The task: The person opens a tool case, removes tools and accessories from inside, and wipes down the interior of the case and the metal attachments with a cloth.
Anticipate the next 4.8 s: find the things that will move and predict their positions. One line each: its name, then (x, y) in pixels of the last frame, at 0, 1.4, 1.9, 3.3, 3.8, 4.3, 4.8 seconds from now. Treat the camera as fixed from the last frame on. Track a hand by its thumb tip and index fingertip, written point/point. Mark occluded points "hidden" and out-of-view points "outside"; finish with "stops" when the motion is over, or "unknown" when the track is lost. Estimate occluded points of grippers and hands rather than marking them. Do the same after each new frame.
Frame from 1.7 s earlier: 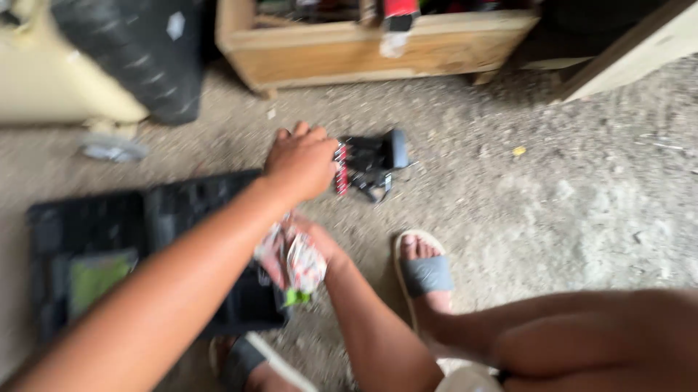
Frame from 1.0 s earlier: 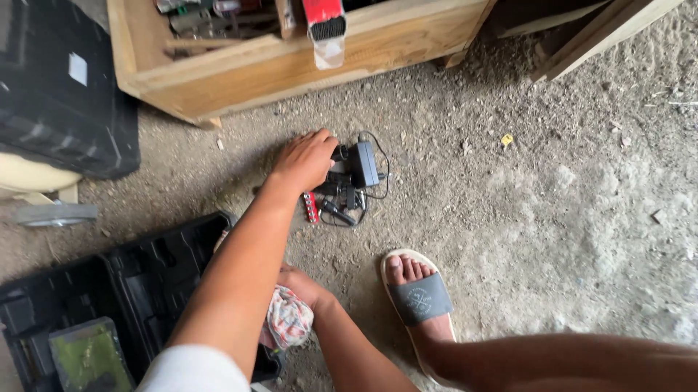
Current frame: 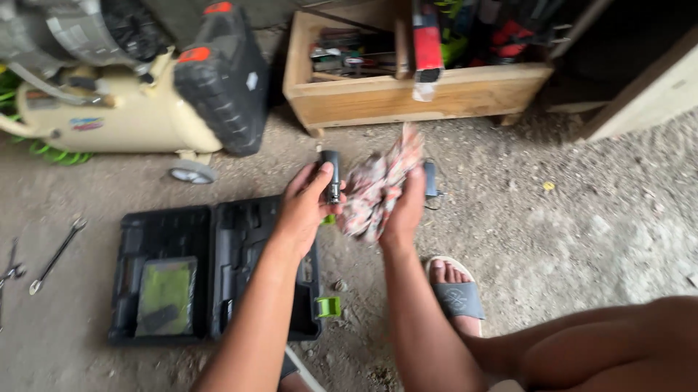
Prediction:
black deep impact socket: (329, 177) (278, 226) (262, 202) (117, 217) (115, 238) (118, 245) (171, 222)
white and orange patterned cloth: (377, 192) (304, 259) (294, 245) (225, 229) (203, 248) (153, 257) (235, 255)
left hand: (326, 171)/(334, 174) (265, 202)/(265, 214) (257, 204)/(265, 193) (56, 185)/(76, 170) (38, 198)/(111, 215) (76, 188)/(135, 203) (125, 181)/(177, 213)
right hand: (414, 174)/(402, 158) (293, 196)/(285, 201) (300, 183)/(296, 185) (225, 177)/(200, 182) (216, 206)/(204, 177) (130, 260)/(132, 219) (219, 193)/(178, 198)

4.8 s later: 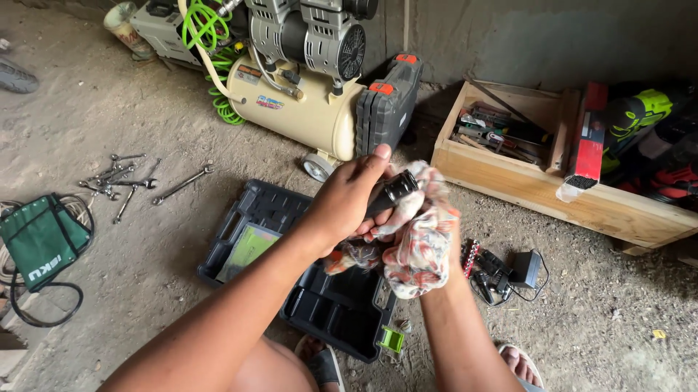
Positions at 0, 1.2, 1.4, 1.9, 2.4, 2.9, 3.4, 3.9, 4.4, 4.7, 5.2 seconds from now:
black deep impact socket: (390, 193) (367, 184) (366, 183) (367, 188) (364, 190) (365, 190) stops
white and orange patterned cloth: (414, 237) (421, 219) (419, 219) (419, 220) (414, 219) stops
left hand: (384, 153)/(391, 188) (360, 144)/(385, 178) (359, 138)/(382, 175) (354, 139)/(389, 179) (353, 140)/(390, 181) (357, 141)/(390, 182) (360, 143)/(390, 179) stops
right hand: (425, 186)/(391, 178) (449, 178)/(405, 168) (451, 179)/(414, 165) (452, 180)/(412, 171) (444, 177)/(400, 167) stops

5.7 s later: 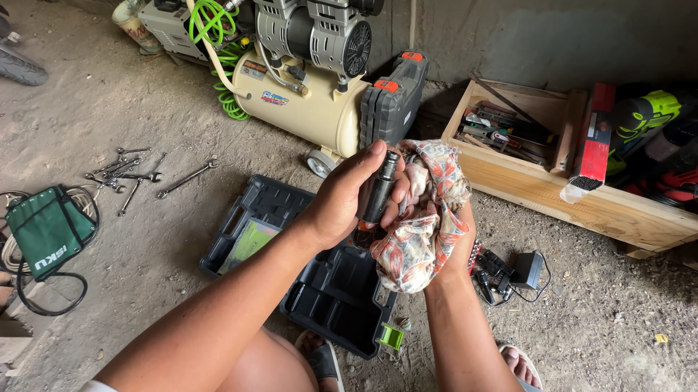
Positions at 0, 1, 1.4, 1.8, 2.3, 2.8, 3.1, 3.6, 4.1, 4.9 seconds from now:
black deep impact socket: (380, 187) (385, 186) (384, 186) (381, 183) (351, 156) (365, 160) (389, 163) (390, 157) (417, 191) (409, 196)
white and orange patterned cloth: (422, 217) (420, 217) (422, 217) (417, 216) (393, 221) (368, 250) (399, 278) (389, 269) (410, 265) (395, 250)
left hand: (372, 141)/(399, 172) (375, 158)/(404, 164) (377, 163)/(402, 160) (378, 167)/(401, 153) (334, 131)/(346, 132) (362, 136)/(354, 133) (383, 134)/(378, 125) (400, 171)/(405, 159) (420, 209)/(438, 175) (407, 205)/(442, 186)
right hand: (453, 174)/(407, 168) (456, 178)/(423, 167) (454, 178)/(423, 164) (450, 178)/(421, 164) (428, 184)/(414, 165) (362, 227)/(361, 190) (378, 229)/(374, 206) (383, 238)/(387, 229) (385, 220)/(375, 207) (411, 203)/(413, 177)

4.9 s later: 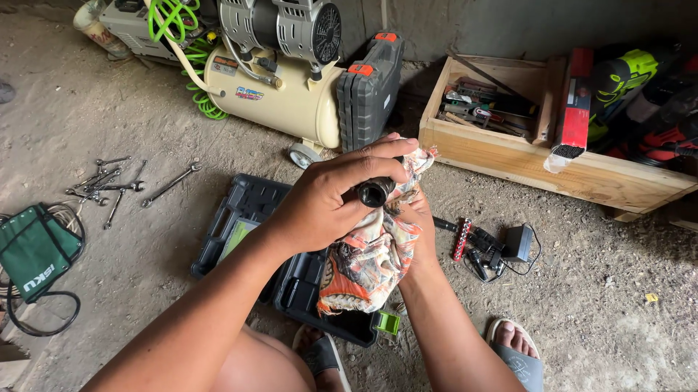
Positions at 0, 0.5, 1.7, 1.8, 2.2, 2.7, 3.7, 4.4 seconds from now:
black deep impact socket: (375, 191) (360, 157) (379, 201) (378, 201) (383, 181) (365, 165) (360, 159) (336, 192)
white and orange patterned cloth: (373, 245) (386, 212) (407, 185) (386, 214) (392, 229) (401, 218) (393, 220) (356, 262)
left hand: (376, 200)/(406, 178) (355, 175)/(374, 127) (383, 176)/(384, 169) (378, 175)/(378, 173) (366, 153)/(383, 173) (357, 146)/(373, 174) (347, 134)/(370, 166) (344, 194)/(329, 185)
right hand: (385, 195)/(386, 169) (399, 195)/(400, 157) (408, 181)/(413, 158) (407, 179)/(400, 162) (417, 184)/(385, 200) (436, 176)/(393, 181) (421, 178)/(390, 178) (349, 224)/(350, 212)

